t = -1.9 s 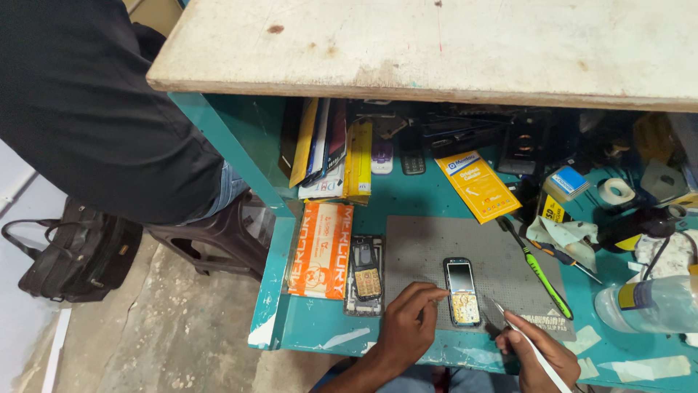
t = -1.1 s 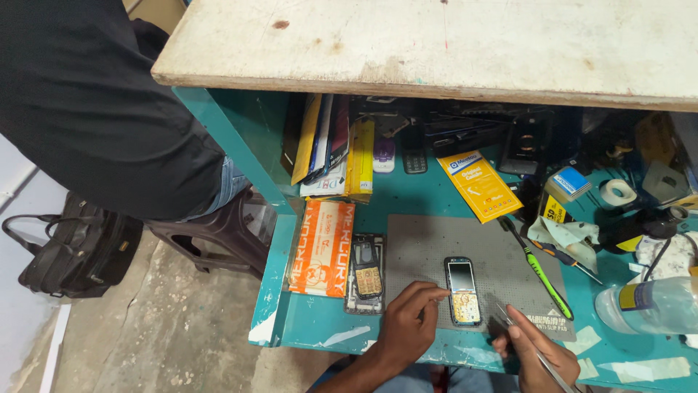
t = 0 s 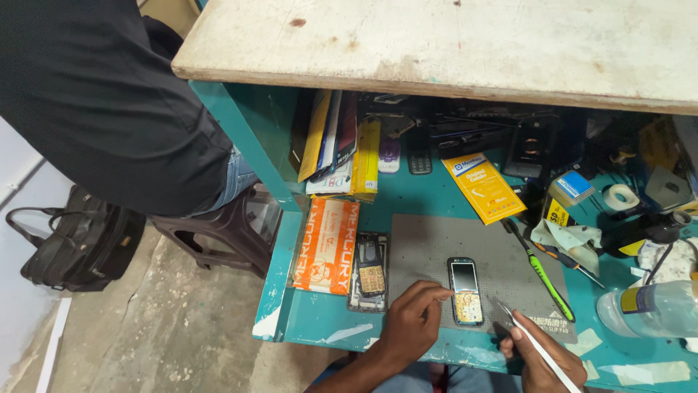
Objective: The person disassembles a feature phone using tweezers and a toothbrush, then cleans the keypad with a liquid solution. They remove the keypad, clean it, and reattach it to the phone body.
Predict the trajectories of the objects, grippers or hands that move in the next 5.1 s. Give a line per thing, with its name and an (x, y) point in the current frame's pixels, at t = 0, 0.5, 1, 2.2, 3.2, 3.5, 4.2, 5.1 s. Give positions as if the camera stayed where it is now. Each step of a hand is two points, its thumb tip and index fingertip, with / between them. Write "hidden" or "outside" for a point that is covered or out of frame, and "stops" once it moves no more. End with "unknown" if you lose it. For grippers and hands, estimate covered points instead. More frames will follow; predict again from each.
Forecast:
right hand: (517, 331)/(519, 316) (519, 330)/(520, 315) (553, 335)/(537, 317) (530, 321)/(522, 313) (534, 339)/(521, 314) (533, 336)/(524, 317) (533, 333)/(524, 314) (537, 333)/(519, 313)

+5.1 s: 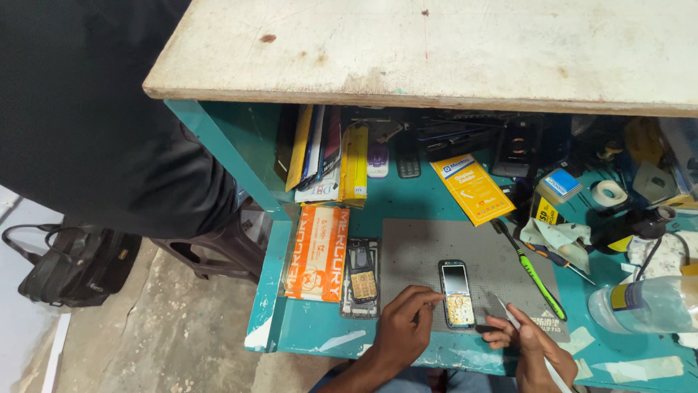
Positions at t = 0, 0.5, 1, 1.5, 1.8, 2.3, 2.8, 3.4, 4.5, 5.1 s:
metal tweezers: (536, 348) (534, 350) (532, 348) (536, 349) (536, 347) (534, 346) (530, 343) (528, 355) (495, 324) (493, 313)
right hand: (531, 331)/(514, 311) (531, 330)/(513, 310) (526, 328)/(510, 309) (528, 327)/(516, 308) (529, 327)/(517, 305) (523, 326)/(511, 308) (511, 327)/(509, 308) (498, 331)/(500, 309) (476, 307)/(487, 293) (446, 314)/(479, 288)

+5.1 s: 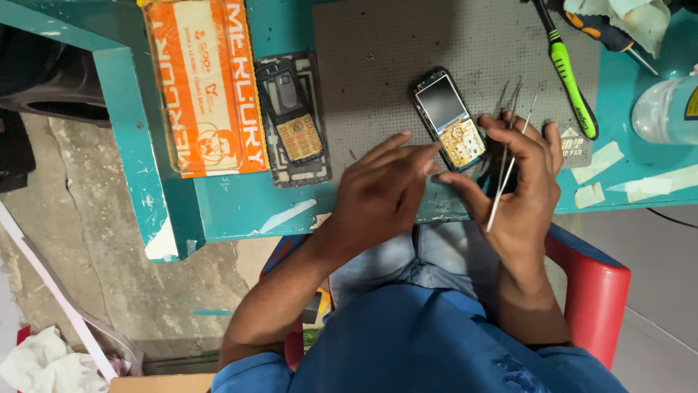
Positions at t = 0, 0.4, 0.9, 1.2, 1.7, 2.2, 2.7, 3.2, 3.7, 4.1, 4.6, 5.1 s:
feature phone body with exposed board: (449, 119) (439, 132) (465, 119) (444, 124) (452, 121) (453, 117) (453, 115) (453, 115) (452, 114) (452, 118) (448, 121) (447, 122)
metal tweezers: (510, 166) (503, 168) (531, 170) (509, 159) (509, 225) (478, 217) (459, 219) (457, 219) (457, 217) (499, 204) (513, 195) (501, 191)
left hand: (423, 168)/(433, 146) (408, 147)/(400, 102) (392, 145)/(402, 100) (397, 146)/(409, 98) (415, 145)/(410, 104) (416, 143)/(407, 104) (416, 144)/(408, 104) (418, 144)/(408, 105) (418, 142)/(409, 104) (412, 145)/(410, 105) (413, 151)/(409, 105) (413, 152)/(412, 110)
right hand: (438, 175)/(493, 131) (453, 171)/(484, 143) (480, 162)/(523, 137) (473, 157)/(493, 137) (511, 235)/(502, 178) (452, 198)/(469, 179) (444, 191)/(457, 184) (445, 189)/(457, 186) (443, 189)/(455, 186) (485, 172)/(495, 170) (500, 161)/(508, 159) (488, 161)/(500, 158)

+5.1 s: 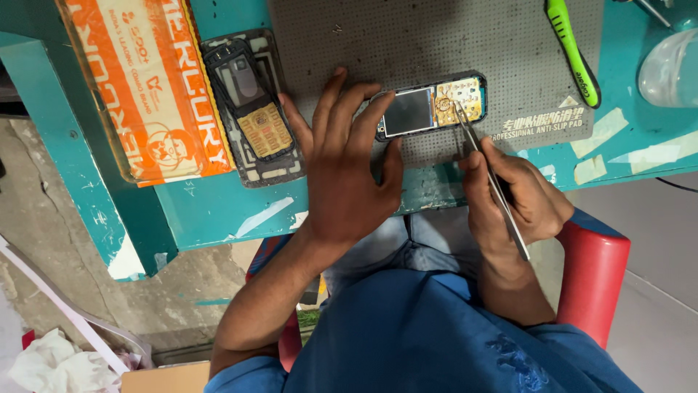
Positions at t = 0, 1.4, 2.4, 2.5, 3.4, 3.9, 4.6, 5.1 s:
feature phone body with exposed board: (432, 106) (431, 108) (430, 107) (429, 107) (414, 112) (410, 116) (406, 130) (398, 151)
metal tweezers: (493, 181) (495, 186) (497, 182) (503, 182) (540, 99) (511, 85) stops
left hand: (394, 143)/(388, 96) (392, 143)/(387, 98) (393, 143)/(385, 96) (392, 142)/(385, 97) (365, 132)/(367, 85) (357, 134)/(356, 81) (366, 146)/(346, 94) (372, 152)/(402, 116)
right hand: (478, 147)/(490, 144) (481, 149)/(490, 145) (482, 144)/(490, 139) (486, 147)/(493, 137) (533, 100)/(528, 71) (418, 169)/(487, 73) (410, 168)/(530, 129) (401, 189)/(487, 153)

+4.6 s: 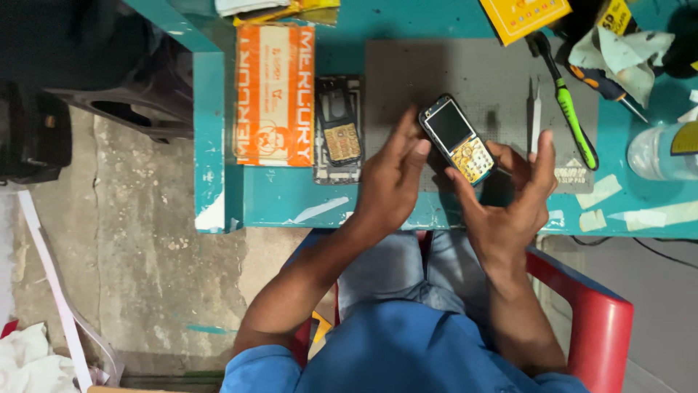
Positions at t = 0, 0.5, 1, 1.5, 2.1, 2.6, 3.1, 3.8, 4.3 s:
feature phone body with exposed board: (457, 140) (451, 152) (462, 134) (464, 95) (461, 94) (476, 79) stops
black phone front cover: (338, 122) (338, 122) (338, 122) (338, 122) (340, 108) (427, 148) (458, 130) stops
rubber phone keypad: (342, 143) (342, 143) (342, 143) (342, 143) (342, 131) (421, 177) (454, 163) stops
left hand: (423, 149)/(411, 112) (426, 154)/(449, 135) (398, 137)/(403, 109) (347, 178)/(323, 59) (350, 160)/(327, 41) (430, 209)/(450, 87) (426, 141)/(450, 122) (427, 147)/(442, 136) (427, 148)/(443, 131)
right hand: (451, 173)/(548, 144) (440, 190)/(517, 156) (452, 169)/(527, 137) (450, 126)/(522, 84) (459, 132)/(529, 93) (445, 182)/(433, 167) (478, 168)/(472, 156) (476, 161)/(473, 150) (473, 165)/(486, 131)

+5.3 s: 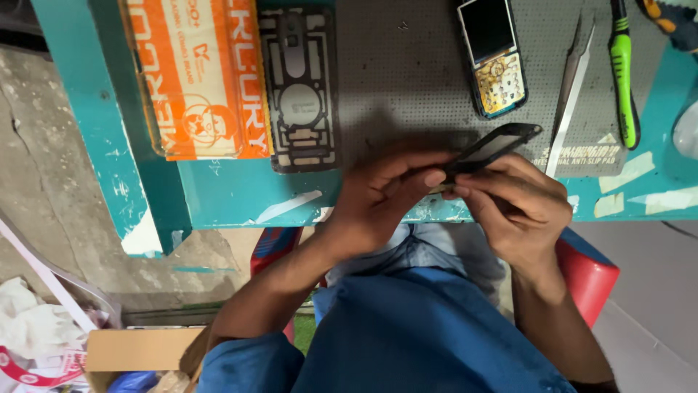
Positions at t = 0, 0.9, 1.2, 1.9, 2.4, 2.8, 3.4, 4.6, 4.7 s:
black phone front cover: (485, 151) (477, 155) (462, 138) (376, 95) (394, 102) (385, 108) stops
rubber phone keypad: (445, 188) (452, 198) (471, 221) (488, 225) (513, 229) (494, 225) (475, 229) (432, 175) (437, 175)
clear plastic bottle with label: (687, 131) (687, 131) (687, 131) (687, 131) (687, 131) (687, 131) (687, 131) (636, 265) (575, 293)
left hand: (434, 181)/(451, 159) (436, 178)/(452, 157) (424, 166)/(438, 146) (363, 128)/(358, 101) (372, 141)/(365, 98) (436, 215)/(440, 183) (479, 270)/(481, 205) (402, 183)/(450, 149) (404, 184)/(451, 153)
right hand: (466, 185)/(466, 172) (467, 198)/(474, 199) (474, 220)/(490, 226) (509, 232)/(513, 244) (539, 240)/(547, 243) (522, 233)/(526, 233) (490, 218)/(499, 221) (619, 312)/outside (593, 383)/outside

